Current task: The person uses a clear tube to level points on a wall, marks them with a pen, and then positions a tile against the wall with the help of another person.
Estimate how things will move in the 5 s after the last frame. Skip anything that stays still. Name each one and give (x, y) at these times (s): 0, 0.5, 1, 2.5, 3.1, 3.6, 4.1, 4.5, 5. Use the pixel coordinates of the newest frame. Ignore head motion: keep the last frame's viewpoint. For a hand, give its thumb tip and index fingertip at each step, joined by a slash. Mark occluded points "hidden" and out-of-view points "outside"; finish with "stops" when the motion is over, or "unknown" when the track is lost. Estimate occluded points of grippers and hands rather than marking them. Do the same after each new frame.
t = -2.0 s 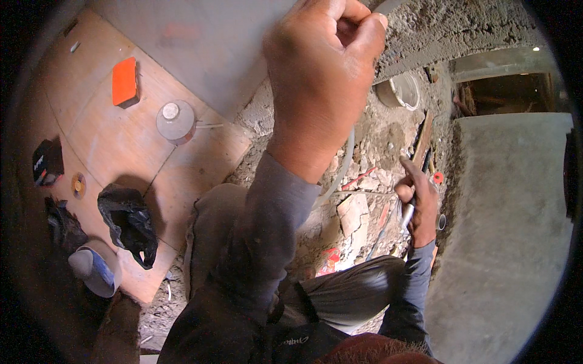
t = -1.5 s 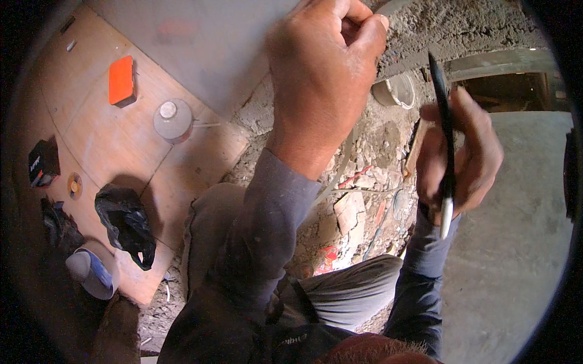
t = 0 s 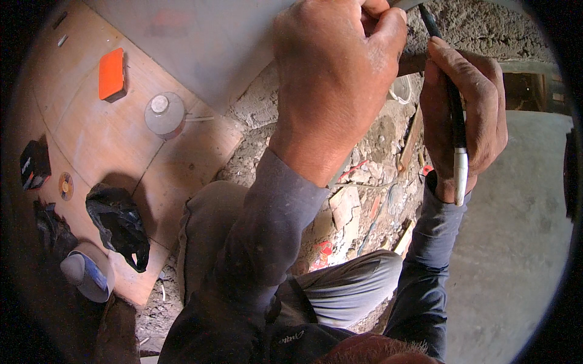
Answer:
clear flexible level tube: (341, 171) (359, 143) (330, 140) (349, 125) (347, 124) (348, 122) (381, 140) (395, 238) (449, 207)
black marker pen with white cap: (456, 114) (456, 116) (456, 117) (449, 113) (446, 110) (439, 96) (507, 204) (489, 205) (511, 217)
left hand: (404, 16)/(391, 22) (384, 14)/(368, 17) outside outside outside outside (389, 51)/(379, 39) (431, 184)/(427, 174) (335, 9)/outside

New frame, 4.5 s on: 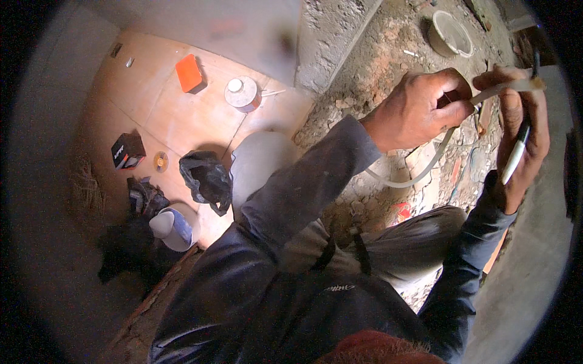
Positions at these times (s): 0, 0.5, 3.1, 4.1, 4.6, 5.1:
clear flexible level tube: (432, 166) (515, 160) (516, 166) (531, 172) (527, 172) (517, 167)
left hand: (464, 109)/(460, 100) outside (303, 11)/outside (301, 17)/outside (303, 15)/outside (307, 13)/outside

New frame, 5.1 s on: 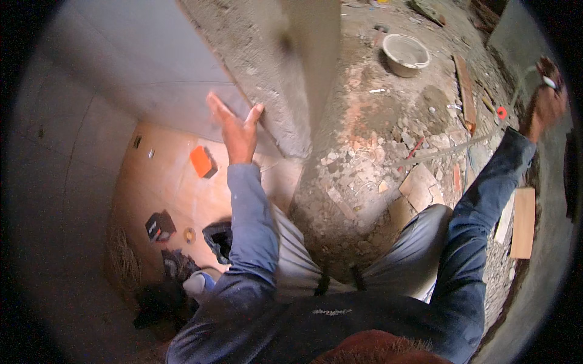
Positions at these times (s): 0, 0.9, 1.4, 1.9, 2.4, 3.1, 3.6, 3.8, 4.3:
clear flexible level tube: (487, 136) (461, 140) (466, 135) (459, 129) (476, 116) (487, 102) (465, 95) (466, 103) outside
black marker pen with white cap: hidden (527, 56) (530, 55) (530, 47) (528, 44) (528, 69) (510, 62) (511, 46) outside

